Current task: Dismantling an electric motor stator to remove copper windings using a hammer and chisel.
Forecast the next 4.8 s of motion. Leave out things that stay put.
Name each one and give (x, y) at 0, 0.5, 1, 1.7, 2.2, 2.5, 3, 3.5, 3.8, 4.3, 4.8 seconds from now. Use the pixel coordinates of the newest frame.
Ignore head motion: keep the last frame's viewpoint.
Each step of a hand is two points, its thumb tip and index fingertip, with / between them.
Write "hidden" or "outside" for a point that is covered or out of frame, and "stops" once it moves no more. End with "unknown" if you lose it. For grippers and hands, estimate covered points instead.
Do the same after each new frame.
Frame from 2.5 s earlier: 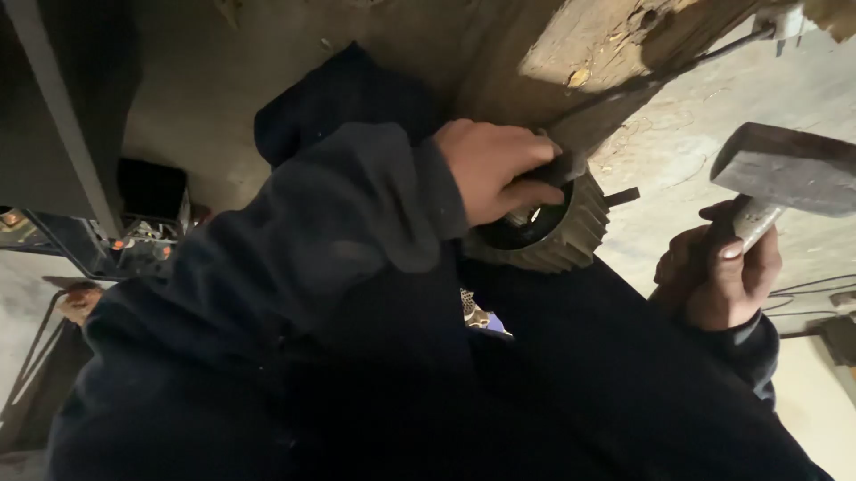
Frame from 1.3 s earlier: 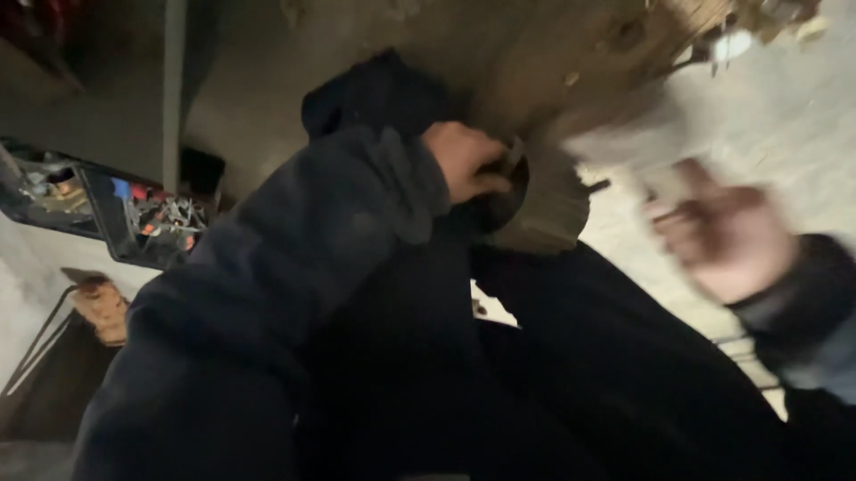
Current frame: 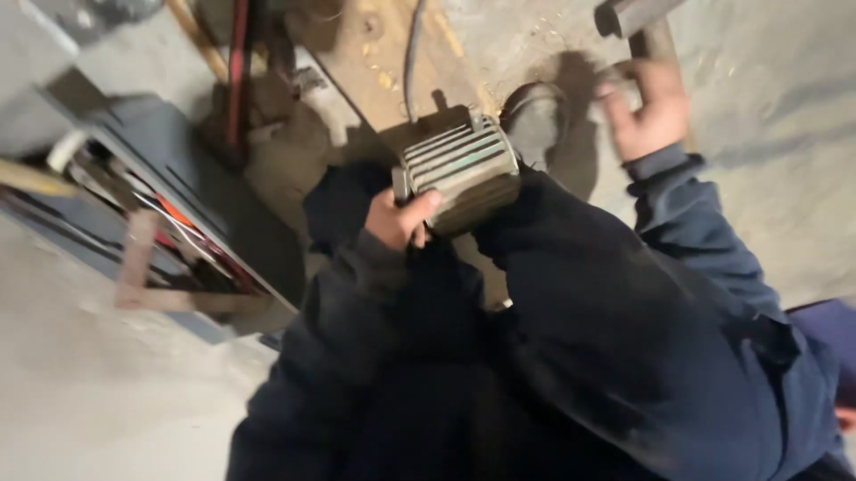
wooden-handled lump hammer: (651, 47) (641, 49) (641, 49) (641, 49) (641, 49) (641, 34) (641, 30) (627, 25) (622, 26) (621, 100) (450, 223)
steel chisel: (401, 187) (398, 196) (431, 213) (343, 186) (372, 208) (403, 190) (432, 184) (426, 166) (418, 156) (428, 181) (448, 179)
finned motor stator with copper windings: (459, 174) (430, 109) (461, 167) (463, 159) (435, 143) stops
left hand: (435, 197)/(437, 197) (421, 194)/(403, 146) (436, 226)/(443, 179) (354, 186)/(366, 164) (380, 205)/(375, 183) (413, 190)/(406, 168) (427, 194)/(434, 166) (440, 191)/(437, 157) (433, 189)/(435, 157) (455, 210)/(429, 151) (449, 194)/(438, 146)
right hand: (609, 87)/(620, 74) (514, 164)/(474, 110) (560, 200)/(533, 204) (568, 165)/(554, 170) (639, 48)/(670, 19) (638, 52)/(674, 22) (648, 46)/(651, 42) (628, 59)/(629, 41) (632, 61)/(632, 47) (647, 87)/(661, 35) (540, 241)/(492, 189)

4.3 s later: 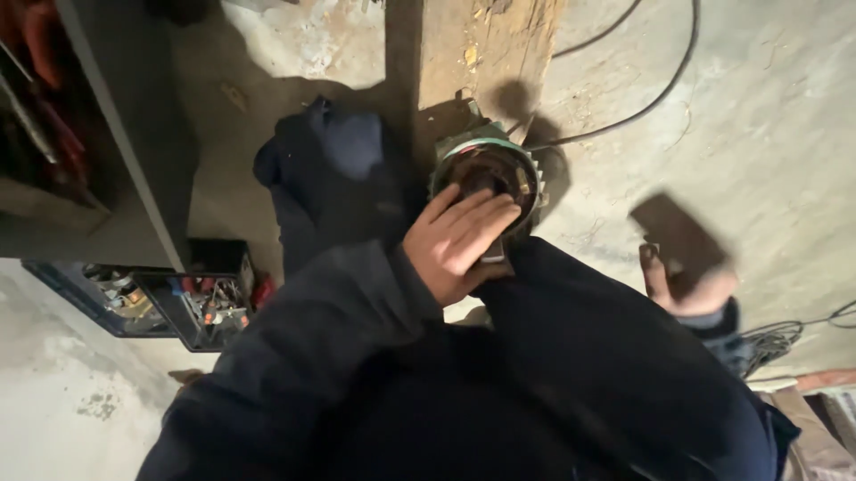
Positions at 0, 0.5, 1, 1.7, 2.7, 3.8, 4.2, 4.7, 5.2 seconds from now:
wooden-handled lump hammer: (682, 254) (586, 327) (592, 292) (617, 269) (590, 312) (571, 322) (575, 248) (587, 291) (611, 242)
steel chisel: (490, 230) (497, 232) (497, 223) (500, 213) hidden (512, 200) (507, 181) (518, 195) (504, 209)
left hand: (499, 268)/(513, 207) (484, 243)/(511, 200) (482, 242)/(510, 193) (494, 242)/(516, 184) (496, 232)/(503, 182) (503, 228)/(502, 161) (508, 223)/(504, 151) (509, 228)/(506, 152) (521, 228)/(493, 174)
right hand: (668, 237)/(701, 209) (597, 345)/(590, 290) (601, 298)/(602, 242) (638, 261)/(607, 240) (591, 297)/(599, 257) (618, 297)/(619, 287) (636, 259)/(640, 246) (601, 287)/(608, 252) (602, 270)/(581, 259)

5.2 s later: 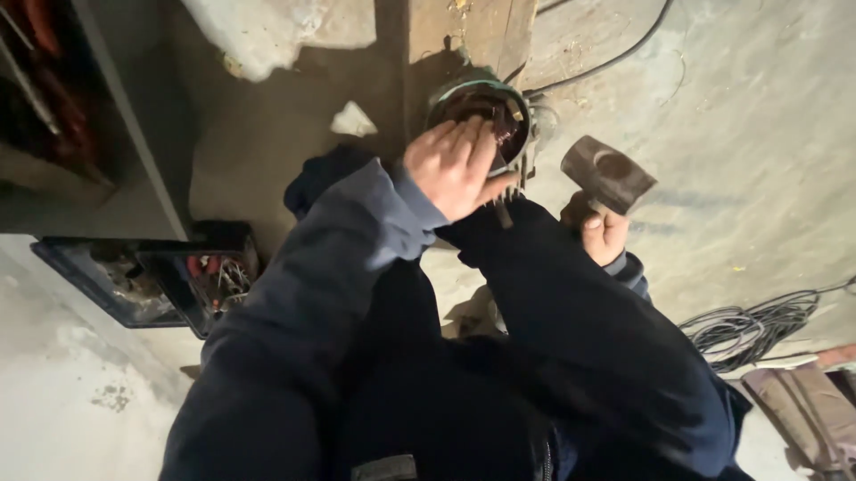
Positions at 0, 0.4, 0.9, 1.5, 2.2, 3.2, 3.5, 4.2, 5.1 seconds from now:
wooden-handled lump hammer: (602, 190) (574, 200) (588, 203) (621, 168) (616, 161) (649, 121) (626, 120) (635, 177) (711, 183)
steel chisel: (496, 158) (489, 137) (473, 108) (442, 116) (498, 105) (487, 102) (494, 97) (505, 110) (544, 128)
left hand: (514, 177)/(485, 123) (508, 152)/(493, 108) (464, 97)/(460, 107) (449, 127)/(442, 96) (496, 117)/(501, 87) (496, 98)/(499, 70) (498, 104)/(491, 88) (525, 123)/(514, 109) (528, 142)/(553, 109)
right hand: (595, 223)/(576, 217) (570, 227)/(573, 228) (586, 223)/(576, 222) (612, 201)/(589, 207) (615, 200)/(598, 202) (617, 188)/(607, 162) (620, 172)/(618, 171) (646, 212)/(606, 214) (707, 225)/(673, 179)

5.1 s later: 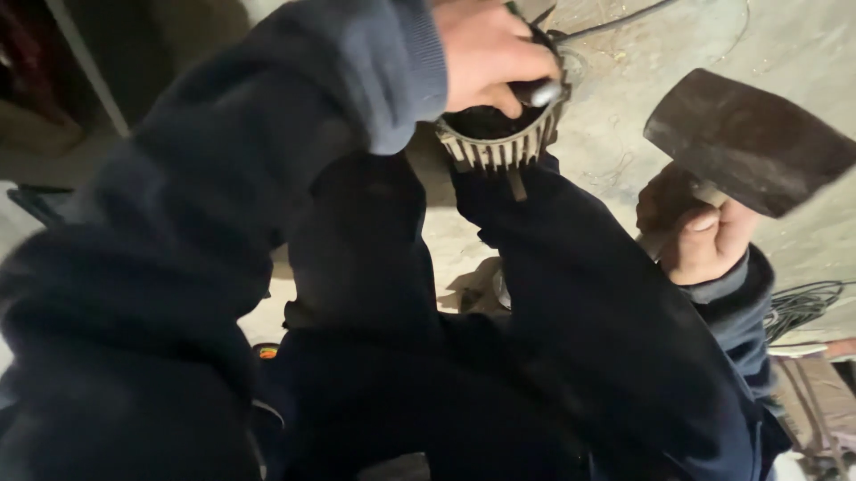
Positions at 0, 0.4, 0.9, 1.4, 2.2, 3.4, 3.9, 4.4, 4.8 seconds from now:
wooden-handled lump hammer: (722, 174) (667, 144) (632, 171) (606, 122) (601, 131) stops
steel chisel: (538, 94) (555, 123) (463, 87) (392, 131) (378, 119) (400, 63) (464, 39) (547, 124) (548, 125)
finned motor stator with copper windings: (502, 100) (502, 100) (502, 100) (473, 102) (462, 89) (488, 80) (503, 89) (540, 83) (539, 96)
left hand: (518, 109)/(551, 71) (528, 145)/(554, 101) (459, 96)/(466, 79) (439, 159)/(411, 96) (437, 147)/(414, 57) (450, 118)/(435, 28) (477, 43)/(497, 3) (545, 145)/(580, 117) (549, 164)/(583, 140)
right hand: (704, 224)/(676, 165) (655, 193)/(633, 150) (618, 174)/(602, 165) (610, 135)/(593, 136) (487, 152)/(536, 55) (513, 140)/(549, 56) (538, 145)/(560, 71) (574, 176)/(596, 173) (592, 163)/(624, 154)

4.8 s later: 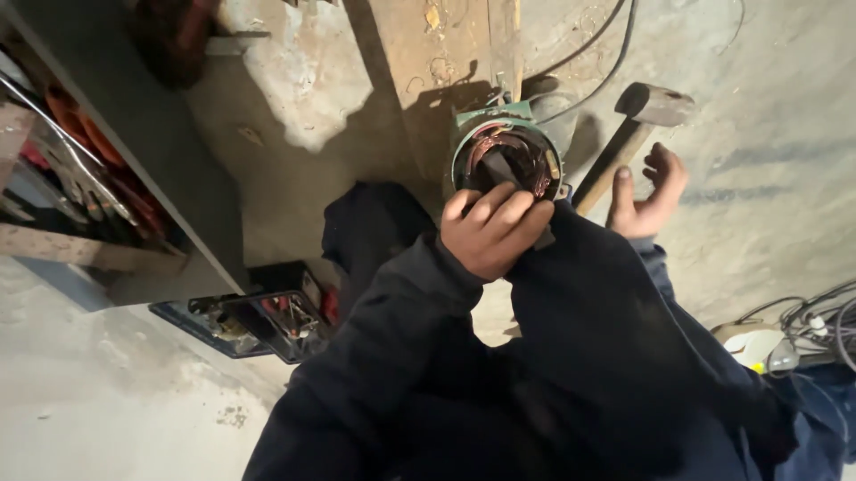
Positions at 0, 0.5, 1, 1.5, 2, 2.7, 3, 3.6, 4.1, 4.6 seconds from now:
wooden-handled lump hammer: (634, 134) (634, 134) (634, 134) (634, 134) (634, 134) (634, 134) (634, 134) (648, 131) (697, 171) (622, 179)
steel chisel: (515, 194) (506, 166) (485, 152) (494, 159) (506, 169) (504, 182) (504, 174) (521, 162) (531, 161) (527, 167)
finned motor stator with copper windings: (506, 163) (491, 144) (488, 145) (494, 143) (486, 131) (491, 161) stops
left hand: (531, 225)/(549, 201) (506, 212)/(487, 140) (506, 209)/(440, 125) (503, 206)/(473, 143) (517, 176)/(509, 140) (517, 163)/(515, 134) (517, 160)/(516, 138) (525, 160)/(534, 140) (530, 164)/(536, 139) (539, 180)/(541, 139)
right hand: (617, 174)/(651, 155) (514, 202)/(518, 176) (504, 182)/(510, 162) (499, 174)/(506, 159) (509, 166)/(505, 150) (552, 161)/(530, 139) (547, 170)/(537, 132) (616, 156)/(647, 154) (660, 242)/(712, 177) (619, 232)/(655, 173)

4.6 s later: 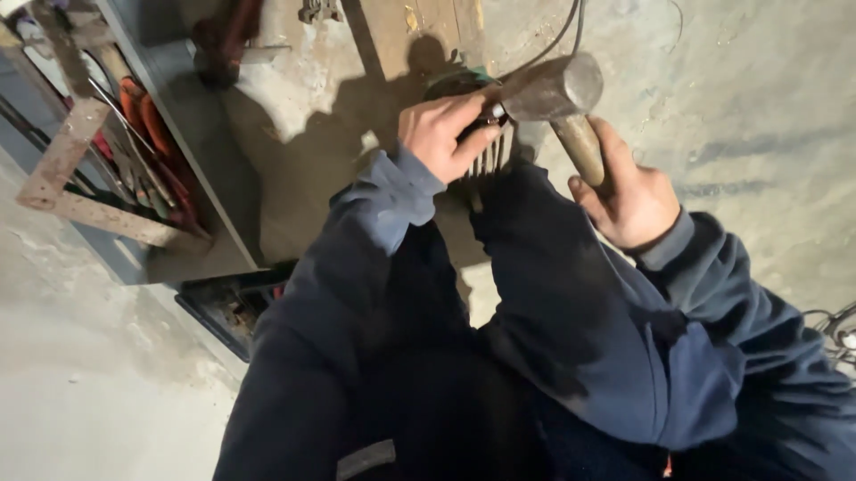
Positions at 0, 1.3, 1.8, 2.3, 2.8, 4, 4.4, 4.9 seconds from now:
wooden-handled lump hammer: (567, 120) (585, 155) (602, 165) (571, 165) (569, 178) (622, 171) (589, 171) (660, 199)
steel chisel: (484, 118) (486, 138) (490, 129) (484, 135) (488, 140) (482, 129) stops
left hand: (495, 128)/(494, 92) (479, 144)/(493, 121) (482, 139)/(499, 118) (466, 137)/(486, 117) (476, 160)/(494, 129) (468, 141)/(485, 117) stops
right hand: (575, 176)/(596, 112) (595, 206)/(618, 157) (592, 203)/(612, 154) (573, 202)/(596, 154) (567, 213)/(578, 168) (589, 201)/(614, 159) (564, 204)/(577, 170) (636, 214)/(659, 187)

